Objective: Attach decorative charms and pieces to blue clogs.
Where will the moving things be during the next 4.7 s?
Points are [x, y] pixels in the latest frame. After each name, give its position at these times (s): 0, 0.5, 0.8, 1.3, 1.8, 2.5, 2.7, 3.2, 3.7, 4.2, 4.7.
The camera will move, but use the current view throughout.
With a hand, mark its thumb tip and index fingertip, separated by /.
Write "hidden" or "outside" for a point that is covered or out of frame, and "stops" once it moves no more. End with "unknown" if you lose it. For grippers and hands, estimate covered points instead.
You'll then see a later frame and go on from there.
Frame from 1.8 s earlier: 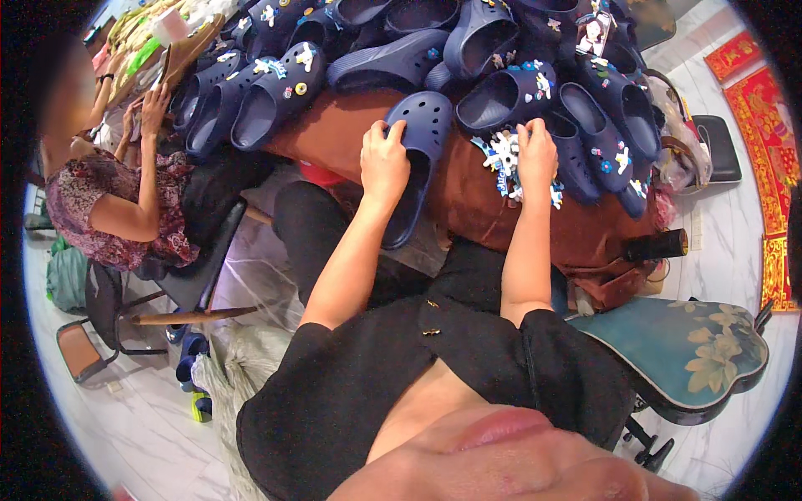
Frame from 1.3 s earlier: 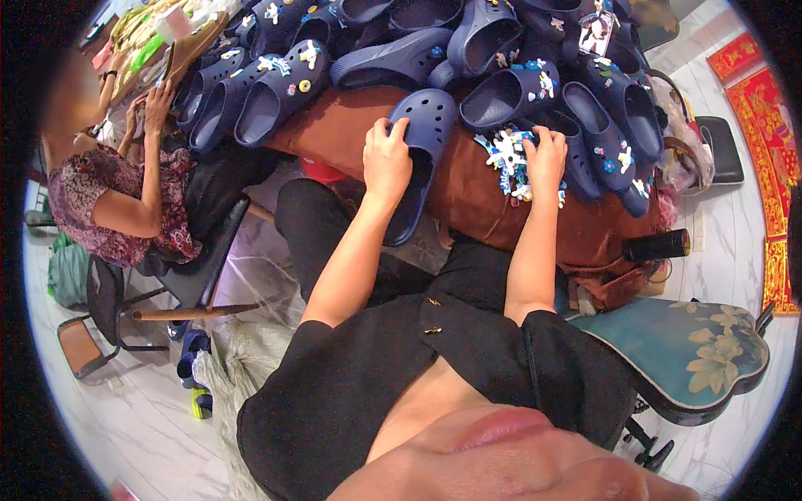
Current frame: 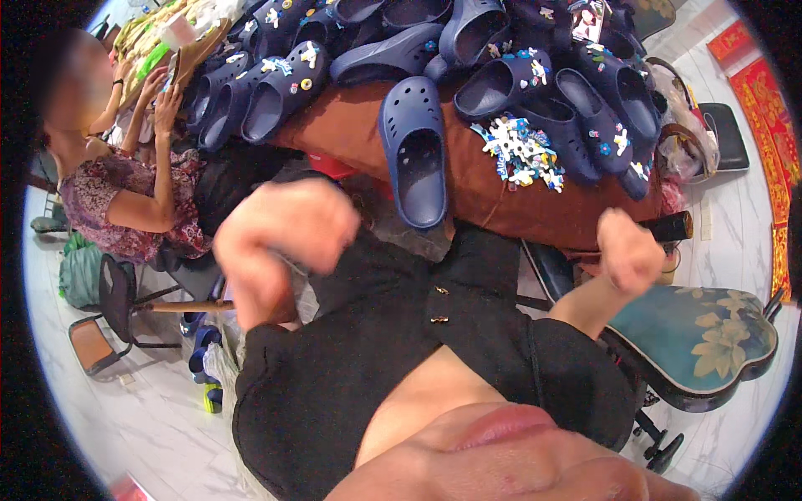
white cartoon character charm: hidden hidden hidden hidden hidden hidden hidden hidden hidden [535, 112] [504, 102]
left hand: [274, 310]/[329, 260] outside/[274, 489] outside [348, 208]/[354, 196] [352, 180]/[356, 172] [352, 183]/[356, 174] [352, 183]/[356, 174] [351, 184]/[356, 175] [352, 185]/[358, 176] [354, 183]/[358, 175] [439, 144]/[430, 112]
right hand: [617, 280]/[613, 275] [641, 459]/[621, 465] [651, 478]/[626, 490] [585, 211]/[583, 201] [543, 163]/[547, 152] [531, 163]/[535, 148] [533, 160]/[536, 148] [521, 118]/[523, 106] [515, 125]/[520, 115] [528, 114]/[534, 105] [499, 106]/[505, 98]

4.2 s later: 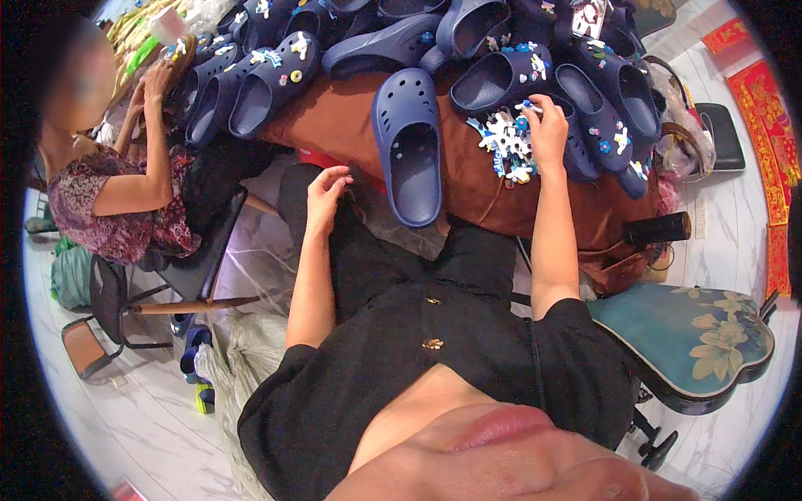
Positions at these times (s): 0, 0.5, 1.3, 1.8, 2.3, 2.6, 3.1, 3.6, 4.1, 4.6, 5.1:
white cartoon character charm: [534, 108] [501, 96] [412, 89] stops
left hand: [345, 179]/[349, 170] [434, 139]/[426, 105] [418, 133]/[429, 120] [415, 132]/[428, 120] [411, 133]/[428, 118] [409, 133]/[426, 118] [414, 133]/[425, 121] [413, 133]/[422, 120] [413, 132]/[423, 119] [411, 134]/[423, 122] [403, 136]/[423, 120]
right hand: [527, 110]/[532, 100] [497, 101]/[503, 92] [408, 80]/[412, 76] [406, 88]/[410, 76] [406, 89]/[408, 78] [406, 87]/[409, 79] [413, 98]/[413, 83] [412, 106]/[402, 96] [415, 103]/[407, 94] [462, 116]/[462, 106] [508, 139]/[511, 129]

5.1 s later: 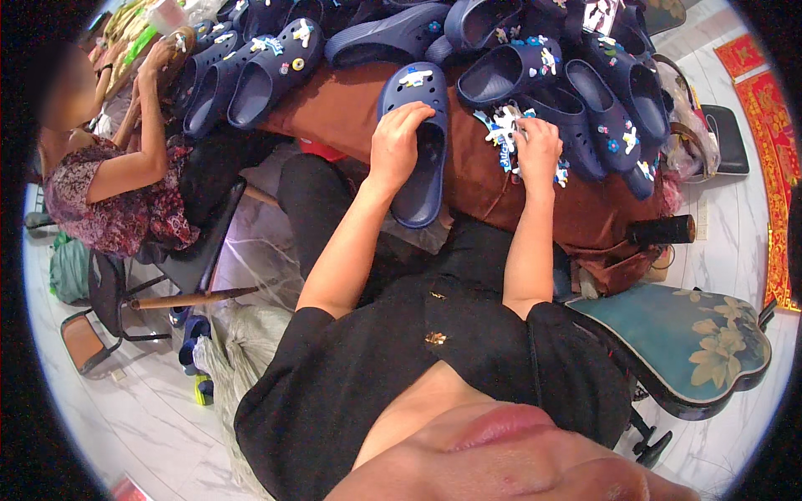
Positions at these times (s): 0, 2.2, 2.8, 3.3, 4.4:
right hand: [515, 133]/[519, 124] [544, 123]/[547, 121] [563, 124]/[561, 117] [548, 122]/[552, 116] [523, 131]/[532, 127]

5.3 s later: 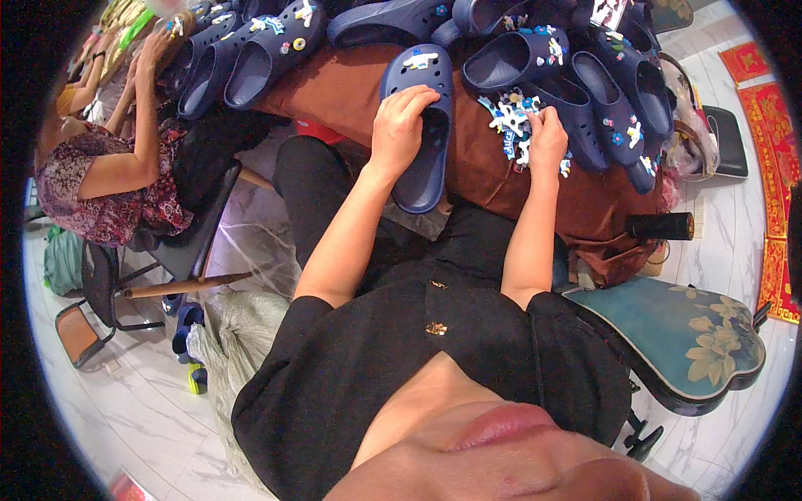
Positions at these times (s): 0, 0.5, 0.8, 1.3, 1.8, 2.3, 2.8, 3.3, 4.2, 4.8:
small white square charm: hidden hidden hidden [511, 93] [484, 86] [454, 72] [442, 71] stops
right hand: [530, 117]/[540, 124] [537, 119]/[541, 116] [547, 117]/[550, 107] [515, 96]/[518, 88] [488, 86]/[492, 75] [459, 71]/[463, 58] [442, 69]/[444, 63] [434, 70]/[438, 63] stops

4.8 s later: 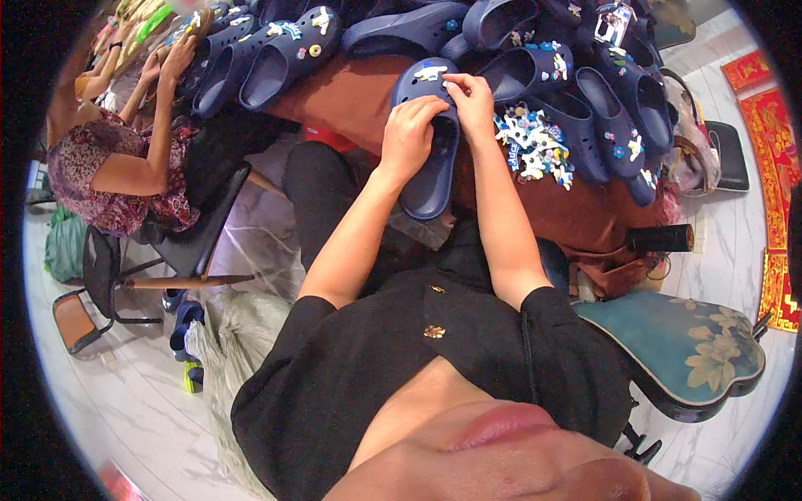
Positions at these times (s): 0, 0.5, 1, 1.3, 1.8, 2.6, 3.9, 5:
small dark round charm: hidden hidden hidden hidden hidden [520, 174] [523, 167] [428, 100]
right hand: [448, 86]/[447, 80] [446, 87]/[454, 83] [444, 86]/[455, 84] [464, 97]/[474, 87] [502, 173]/[507, 160] [522, 183]/[524, 172] [520, 169]/[525, 168] [434, 104]/[437, 98]

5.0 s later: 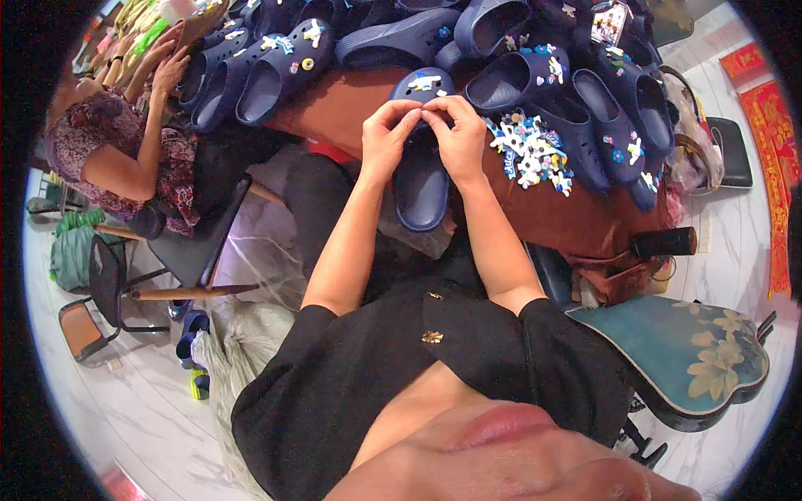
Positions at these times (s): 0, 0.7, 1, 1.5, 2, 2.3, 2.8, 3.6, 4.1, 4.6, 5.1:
small dark round charm: [421, 110] [408, 103] [384, 104] [390, 101] [407, 94] [408, 96] [408, 97] [405, 91] [414, 93] hidden hidden
left hand: [418, 114]/[420, 105] [404, 106]/[404, 100] [385, 107]/[383, 103] [388, 103]/[385, 99] [403, 96]/[398, 92] [409, 101]/[404, 95] [407, 107]/[405, 100] [403, 93]/[400, 89] [410, 99]/[410, 93] [411, 105]/[412, 95] [413, 106]/[412, 97]
right hand: [427, 114]/[430, 109] [437, 138]/[430, 116] [447, 145]/[429, 116] stops

